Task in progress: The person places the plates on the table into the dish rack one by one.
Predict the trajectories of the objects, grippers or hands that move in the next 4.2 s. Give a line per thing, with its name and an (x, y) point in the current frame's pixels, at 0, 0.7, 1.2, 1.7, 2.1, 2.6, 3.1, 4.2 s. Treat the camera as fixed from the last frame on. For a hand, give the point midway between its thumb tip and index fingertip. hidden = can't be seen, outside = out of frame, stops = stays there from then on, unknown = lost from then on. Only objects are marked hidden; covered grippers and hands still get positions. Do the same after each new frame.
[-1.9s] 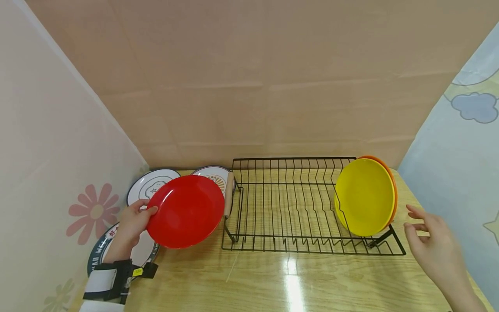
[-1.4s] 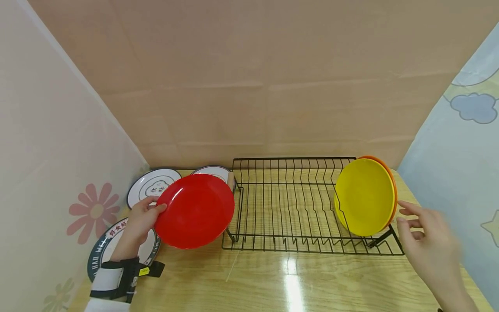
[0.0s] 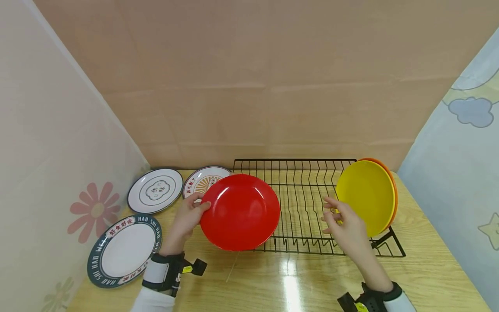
red plate: (240, 212) (262, 216) (271, 217) (276, 217) (277, 218) (279, 217) (282, 214) (301, 205)
left hand: (212, 202) (233, 205) (241, 207) (245, 209) (246, 211) (247, 210) (246, 207) (225, 198)
right hand: (329, 207) (312, 209) (308, 209) (311, 208) (313, 208) (315, 206) (320, 203) (339, 191)

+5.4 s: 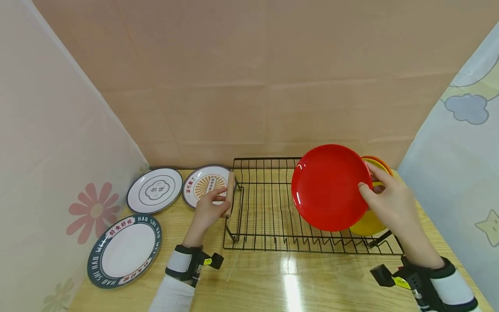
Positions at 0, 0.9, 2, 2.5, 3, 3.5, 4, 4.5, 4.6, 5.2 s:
red plate: (331, 188) (355, 188) (363, 190) (360, 193) (357, 194) (354, 197) (352, 199) (350, 201) stops
right hand: (369, 175) (385, 167) (390, 168) (385, 167) (381, 169) (376, 171) (375, 175) (372, 176) stops

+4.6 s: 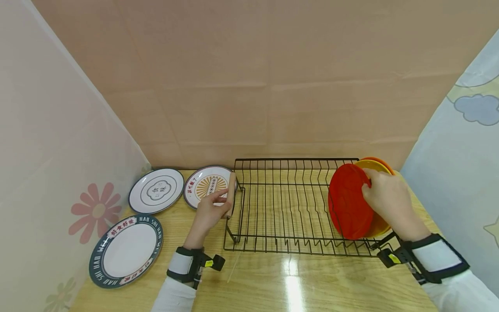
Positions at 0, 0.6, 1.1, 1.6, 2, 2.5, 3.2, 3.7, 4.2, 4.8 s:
right hand: (373, 177) (372, 179) (371, 179) (369, 178) (368, 177) (365, 177) (361, 178) (358, 179) (356, 180) (354, 180)

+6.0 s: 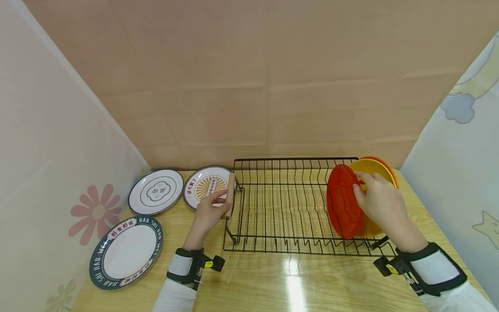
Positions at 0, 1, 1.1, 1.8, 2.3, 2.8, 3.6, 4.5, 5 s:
right hand: (362, 180) (376, 186) (379, 188) (417, 202) (415, 218) (406, 226) stops

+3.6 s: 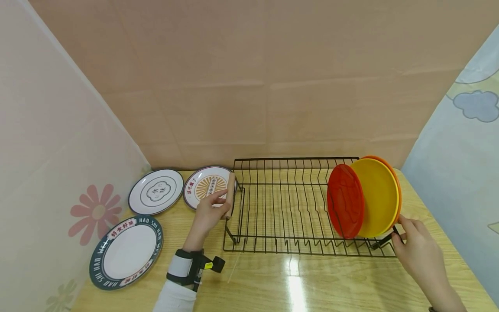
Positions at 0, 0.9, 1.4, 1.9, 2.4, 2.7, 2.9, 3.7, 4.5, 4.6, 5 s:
left hand: (231, 199) (231, 199) (231, 199) (216, 201) (197, 203) (191, 206) stops

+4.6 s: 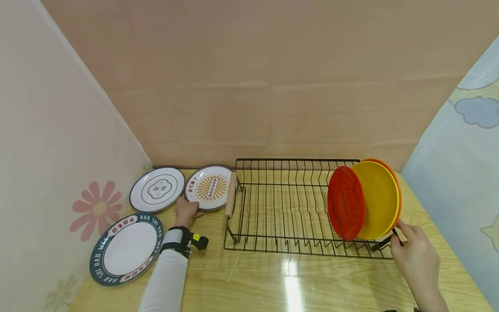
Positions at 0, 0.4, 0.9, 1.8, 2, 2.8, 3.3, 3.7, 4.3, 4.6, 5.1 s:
white plate with orange sunburst: (211, 188) (212, 188) (211, 189) (198, 190) (197, 190) (195, 190) (202, 191) (210, 195) (219, 197) (224, 199) (238, 201)
left hand: (192, 204) (192, 203) (190, 203) (176, 206) (173, 207) (166, 205) (172, 205) (179, 206) (189, 206) (194, 206) (207, 206)
right hand: (404, 231) (404, 231) (404, 231) (403, 230) (404, 230) (403, 230) (405, 230) (412, 229) (418, 223) (413, 221) (384, 217)

